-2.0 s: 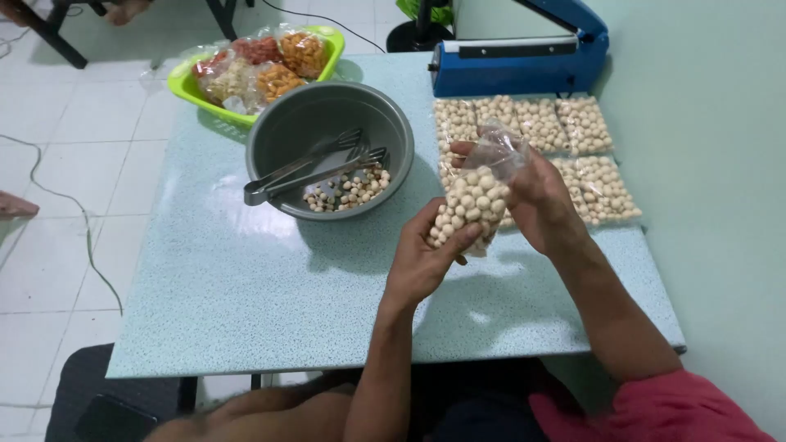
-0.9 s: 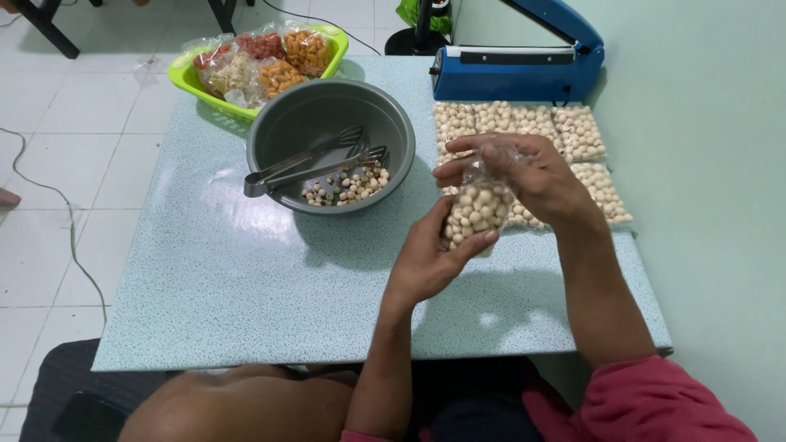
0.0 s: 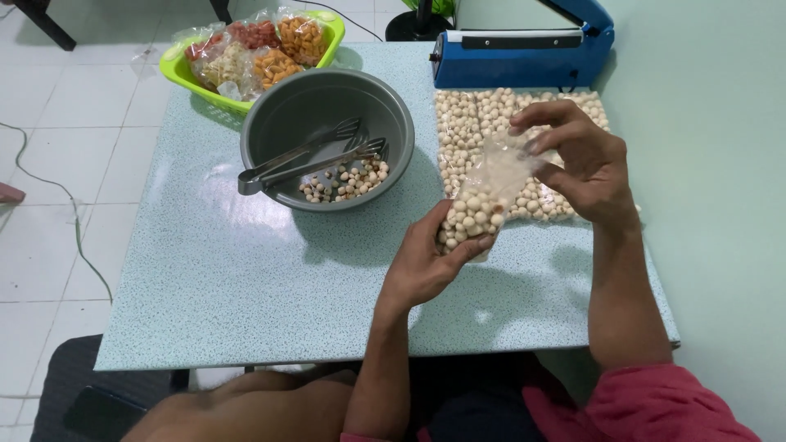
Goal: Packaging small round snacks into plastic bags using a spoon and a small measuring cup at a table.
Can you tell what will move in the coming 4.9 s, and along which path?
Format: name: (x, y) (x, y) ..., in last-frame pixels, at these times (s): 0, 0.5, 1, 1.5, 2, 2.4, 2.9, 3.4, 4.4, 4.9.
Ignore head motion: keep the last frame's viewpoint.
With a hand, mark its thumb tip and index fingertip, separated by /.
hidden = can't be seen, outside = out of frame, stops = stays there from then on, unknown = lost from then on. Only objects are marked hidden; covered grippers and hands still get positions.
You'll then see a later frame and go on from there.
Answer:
clear bag filled with round snacks: (484, 201) (492, 206) (490, 206) (489, 202) (489, 213) (463, 212) (455, 214) stops
left hand: (488, 242)/(475, 210) (492, 246)/(483, 210) (490, 248)/(482, 214) (487, 242)/(478, 210) (504, 235)/(486, 232) (451, 196)/(474, 206) (432, 194)/(442, 206) (425, 206)/(417, 182) (455, 222)/(446, 200) (439, 214)/(430, 213)
right hand: (529, 166)/(534, 153) (564, 154)/(558, 158) (580, 147)/(580, 117) (592, 161)/(537, 108) (483, 177)/(453, 194) (458, 220)/(435, 184) (465, 180)/(463, 195) (471, 190)/(462, 189) (466, 241)/(453, 197) (458, 243)/(443, 201)

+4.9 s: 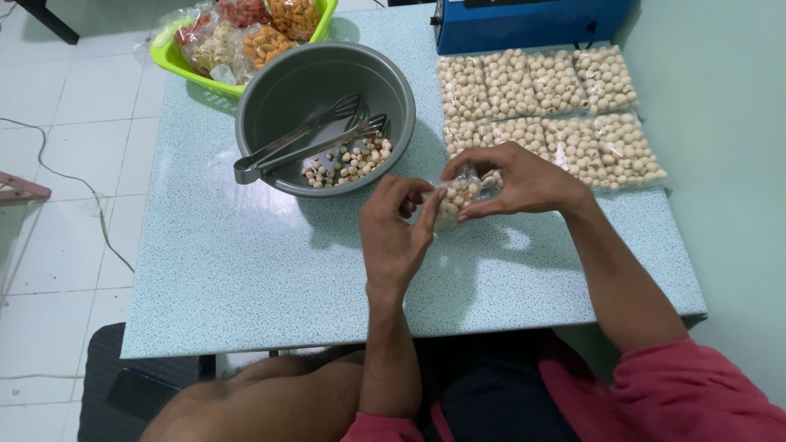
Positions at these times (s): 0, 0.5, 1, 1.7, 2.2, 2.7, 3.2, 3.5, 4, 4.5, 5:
clear bag filled with round snacks: (459, 196) (452, 192) (461, 200) (458, 185) (451, 183) (455, 182) (458, 174) (457, 176) (456, 181) (461, 191) (486, 190)
left hand: (441, 194)/(431, 192) (471, 218)/(429, 181) (477, 219)/(436, 167) (457, 189)/(441, 180) (462, 186)/(454, 183) (463, 191)/(450, 190) (471, 194)/(450, 187) (470, 203)/(447, 185) (472, 187)/(448, 206) (435, 178)/(427, 159) (425, 173)/(436, 180)
right hand: (462, 223)/(445, 179) (466, 205)/(454, 173) (503, 175)/(442, 135) (452, 165)/(445, 125) (463, 147)/(431, 147) (457, 146)/(435, 140) (461, 145)/(442, 132) (474, 136)/(436, 138) (459, 137)/(432, 154) (446, 178)/(421, 164) (466, 176)/(455, 177)

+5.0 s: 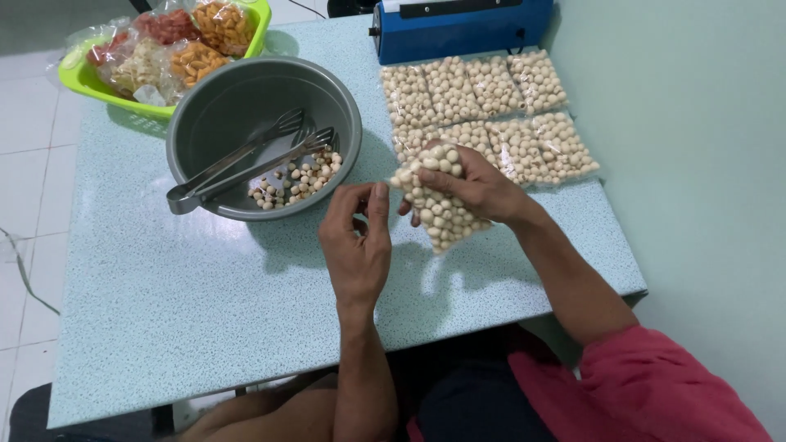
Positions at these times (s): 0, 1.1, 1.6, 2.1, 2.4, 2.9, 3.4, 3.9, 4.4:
clear bag filled with round snacks: (440, 196) (554, 229) (570, 216) (572, 209) (575, 207) (574, 207) (574, 207) (575, 214) (586, 223)
left hand: (377, 185)/(389, 191) (418, 187)/(414, 192) (426, 194)/(416, 196) (435, 203)/(419, 201) (442, 211)/(423, 206) (435, 222)/(424, 208) (445, 215)/(434, 205) (435, 205)/(425, 204) (420, 213)/(425, 186)
right hand: (418, 184)/(408, 186) (565, 217)/(570, 194) (552, 239)/(561, 202) (561, 230)/(566, 194) (562, 229)/(567, 193) (560, 230)/(566, 195) (563, 235)/(583, 187) (551, 250)/(580, 196) (534, 234)/(521, 232)

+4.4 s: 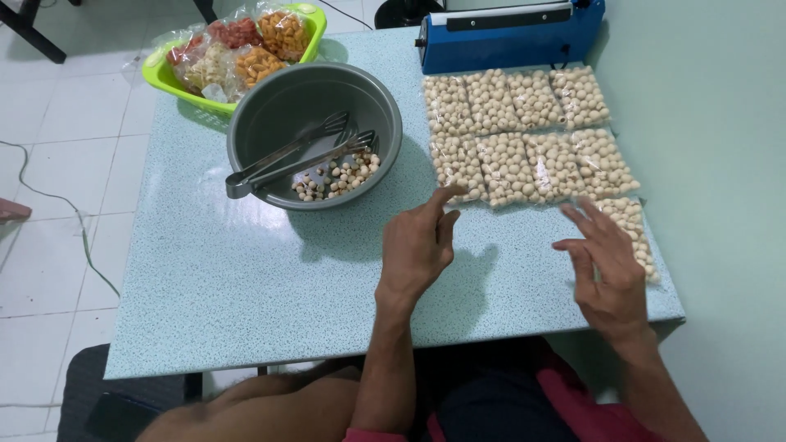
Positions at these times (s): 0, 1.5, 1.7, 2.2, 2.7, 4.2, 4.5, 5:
empty clear plastic bag: hidden hidden hidden hidden hidden hidden (200, 126) (128, 109)
right hand: (568, 248)/(555, 245) (414, 133)/(403, 118) (409, 146)/(411, 128) (392, 153)/(395, 131) (391, 154)/(397, 132) (391, 154)/(394, 136) (391, 154)/(394, 142) (379, 163)/(373, 162)

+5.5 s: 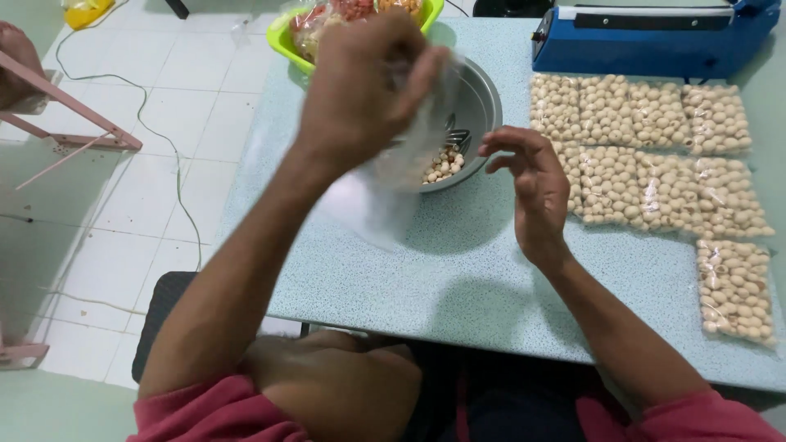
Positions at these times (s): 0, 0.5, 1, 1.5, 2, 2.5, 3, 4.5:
empty clear plastic bag: (411, 141) (532, 201) (550, 187) (535, 214) (538, 223) (511, 212) (499, 204) (506, 157)
left hand: (436, 51)/(428, 68) (532, 144)/(528, 123) (542, 236)/(511, 199) (537, 171)/(501, 123) (506, 198)/(499, 198) (506, 206)/(495, 206) (514, 214)/(499, 209) (504, 199)/(512, 196)
right hand: (524, 176)/(498, 138) (516, 171)/(530, 143) (552, 151)/(552, 145) (533, 169)/(531, 166) (515, 197)/(510, 186) (506, 192)/(511, 189) (507, 191)/(503, 191) (541, 170)/(540, 167)

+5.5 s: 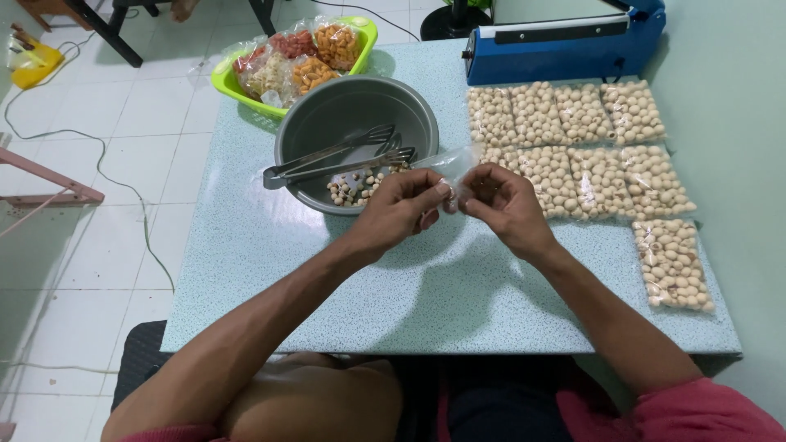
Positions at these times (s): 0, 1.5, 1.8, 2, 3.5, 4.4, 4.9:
empty clear plastic bag: (447, 176) (454, 210) (456, 216) (459, 220) (470, 215) (461, 235) (463, 239)
left hand: (448, 188)/(455, 199) (433, 220)/(445, 189) (434, 221)/(449, 198) (432, 219)/(445, 195) (449, 206)/(456, 197) (454, 233)/(461, 231) (449, 234)/(461, 227)
right hand: (462, 206)/(461, 183) (473, 202)/(473, 202) (477, 203)/(461, 203) (485, 211)/(458, 198) (452, 231)/(449, 177) (444, 246)/(431, 203) (446, 256)/(428, 208)

